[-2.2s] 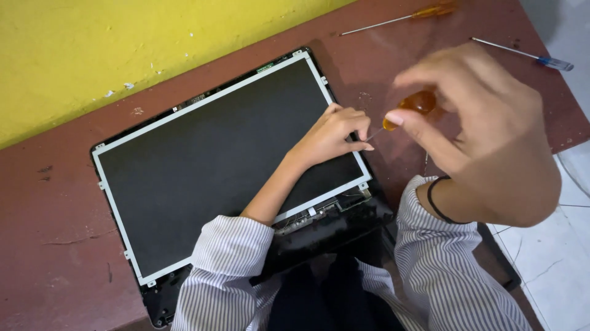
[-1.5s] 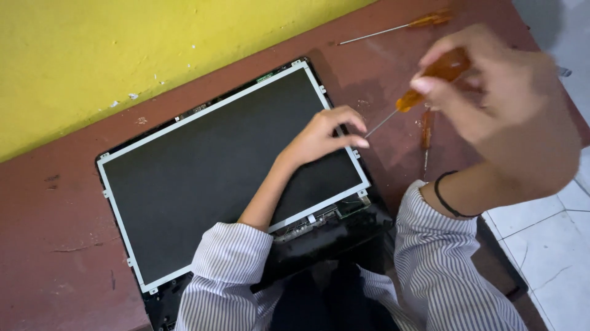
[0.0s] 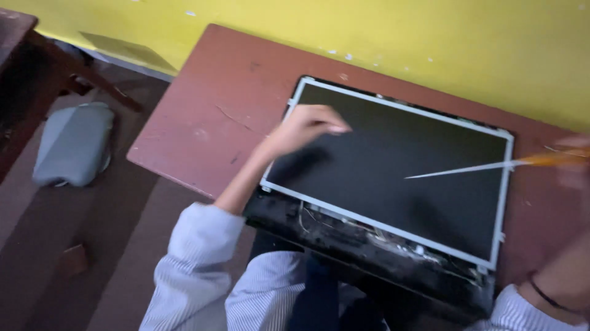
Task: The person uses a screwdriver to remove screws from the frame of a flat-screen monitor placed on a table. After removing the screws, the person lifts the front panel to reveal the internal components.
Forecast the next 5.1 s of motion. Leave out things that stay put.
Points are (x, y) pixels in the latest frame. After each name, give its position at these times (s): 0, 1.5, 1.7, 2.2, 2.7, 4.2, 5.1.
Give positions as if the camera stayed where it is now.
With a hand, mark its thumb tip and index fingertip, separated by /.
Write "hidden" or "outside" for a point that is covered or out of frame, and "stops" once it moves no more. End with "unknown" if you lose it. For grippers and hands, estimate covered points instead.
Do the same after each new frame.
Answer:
long screwdriver with orange handle: (527, 161) (426, 163) (421, 166) (418, 162) (443, 154) outside outside
left hand: (341, 132)/(346, 131) (237, 78)/(236, 68) (238, 81)/(239, 67) (239, 83)/(243, 69) (234, 80)/(238, 69) (249, 173)/(255, 160) (383, 310)/(402, 304)
right hand: (553, 141)/(553, 127) (460, 140)/(449, 142) (454, 140)/(443, 142) (451, 139)/(440, 141) (485, 131)/(474, 135) outside outside

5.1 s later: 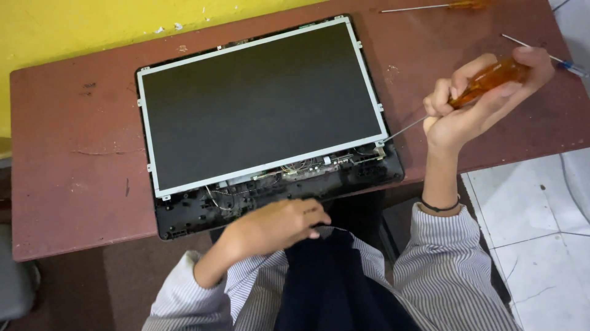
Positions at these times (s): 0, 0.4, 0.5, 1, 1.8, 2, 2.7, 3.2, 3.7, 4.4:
long screwdriver with orange handle: (458, 101) (455, 97) (460, 93) (464, 96) (436, 78) (412, 93) (475, 105) (441, 97) (439, 102) (441, 96)
left hand: (316, 237)/(330, 222) (342, 162)/(347, 157) (349, 146)/(356, 143) (375, 139)/(392, 135) (401, 132)/(404, 125) (400, 133)/(396, 127) (392, 122)/(398, 119) (380, 118)/(394, 121) (381, 118)/(394, 121) (397, 134)/(399, 132)
right hand: (509, 89)/(508, 56) (507, 84)/(504, 56) (510, 80)/(509, 53) (516, 78)/(526, 56) (484, 59)/(458, 76) (433, 54)/(417, 74) (515, 94)/(514, 65) (474, 84)/(488, 54) (468, 89)/(487, 66) (515, 54)/(475, 63)

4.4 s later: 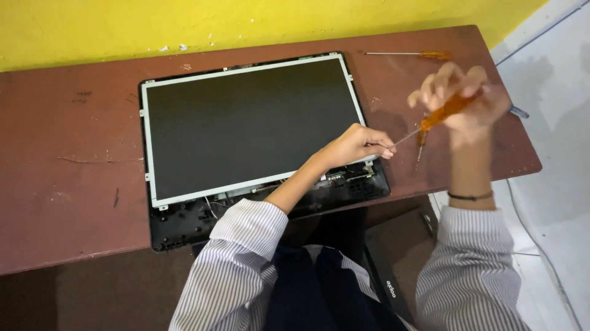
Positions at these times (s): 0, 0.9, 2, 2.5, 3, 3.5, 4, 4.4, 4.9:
left hand: (391, 154)/(392, 152) (396, 162)/(394, 157) (405, 137)/(417, 132) (403, 146)/(401, 140) (403, 148)/(409, 133) (410, 146)/(408, 142) (408, 148)/(409, 144) (407, 147)/(406, 145) (401, 144)/(403, 142)
right hand: (490, 91)/(463, 96) (440, 117)/(454, 98) unknown

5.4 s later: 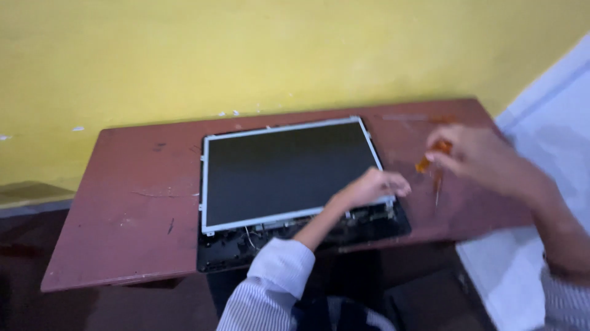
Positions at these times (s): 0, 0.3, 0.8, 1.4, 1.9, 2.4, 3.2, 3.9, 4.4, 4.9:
long screwdriver with orange handle: (424, 164) (422, 153) (454, 163) (454, 174) (459, 171) (463, 179) (472, 198) (479, 200) (457, 196) (437, 193)
left hand: (404, 192)/(407, 190) (407, 186)/(408, 183) (399, 199)/(403, 196) (399, 207)/(398, 200) (394, 203)/(393, 199) (389, 205)/(388, 201) (392, 206)/(392, 203) (402, 208)/(397, 201) (403, 206)/(403, 200) (365, 166)/(372, 166)
right hand: (430, 154)/(429, 151) (423, 141)/(423, 138) (442, 161)/(433, 161) (451, 168)/(441, 166) (457, 166)/(446, 166) (461, 173)/(449, 172) (491, 193)/(476, 193) (513, 213)/(495, 212) unknown

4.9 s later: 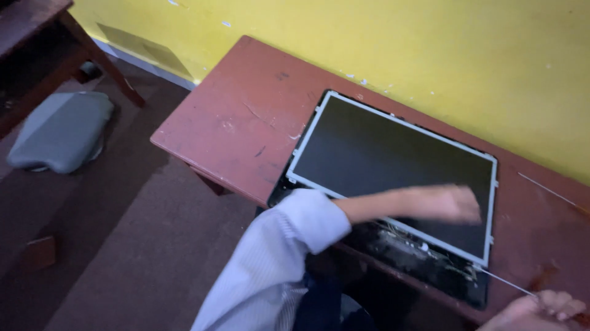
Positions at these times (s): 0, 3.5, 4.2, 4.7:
long screwdriver with orange handle: (530, 293) (505, 231) (315, 120) (319, 125)
left hand: (468, 217)/(477, 223) (271, 95)/(260, 77) (288, 151)/(293, 145) (286, 152)/(291, 147)
right hand: (572, 305)/(563, 312) (521, 216)/(514, 215) (323, 107)/(311, 119) (334, 110)/(314, 118)

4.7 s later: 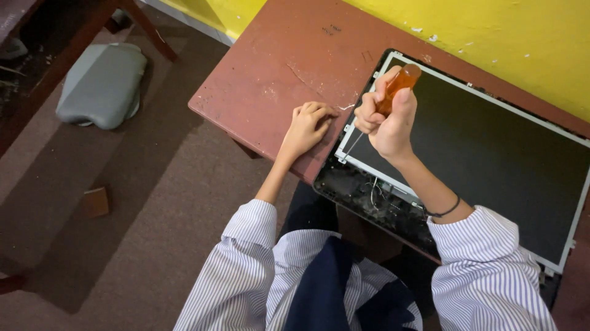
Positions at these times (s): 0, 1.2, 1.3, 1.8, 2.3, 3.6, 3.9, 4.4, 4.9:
long screwdriver with orange handle: (385, 104) (385, 125) (376, 134) (364, 125) (361, 134) (358, 130) (353, 130) (363, 131) (370, 135)
left hand: (330, 123)/(336, 117) (365, 155)/(347, 154) (365, 155)/(344, 153) (350, 151)/(353, 145) (358, 157)/(337, 152) (349, 151)/(359, 144) (351, 153)/(348, 152) (357, 157)/(356, 152) (355, 153)/(351, 147)
right hand: (412, 87)/(379, 93) (374, 138)/(381, 105) (367, 132)/(399, 116) (360, 145)/(362, 107) (358, 142)/(380, 124) (362, 139)/(346, 123) (352, 132)/(382, 99) (351, 118)/(374, 99) (357, 112)/(386, 94)

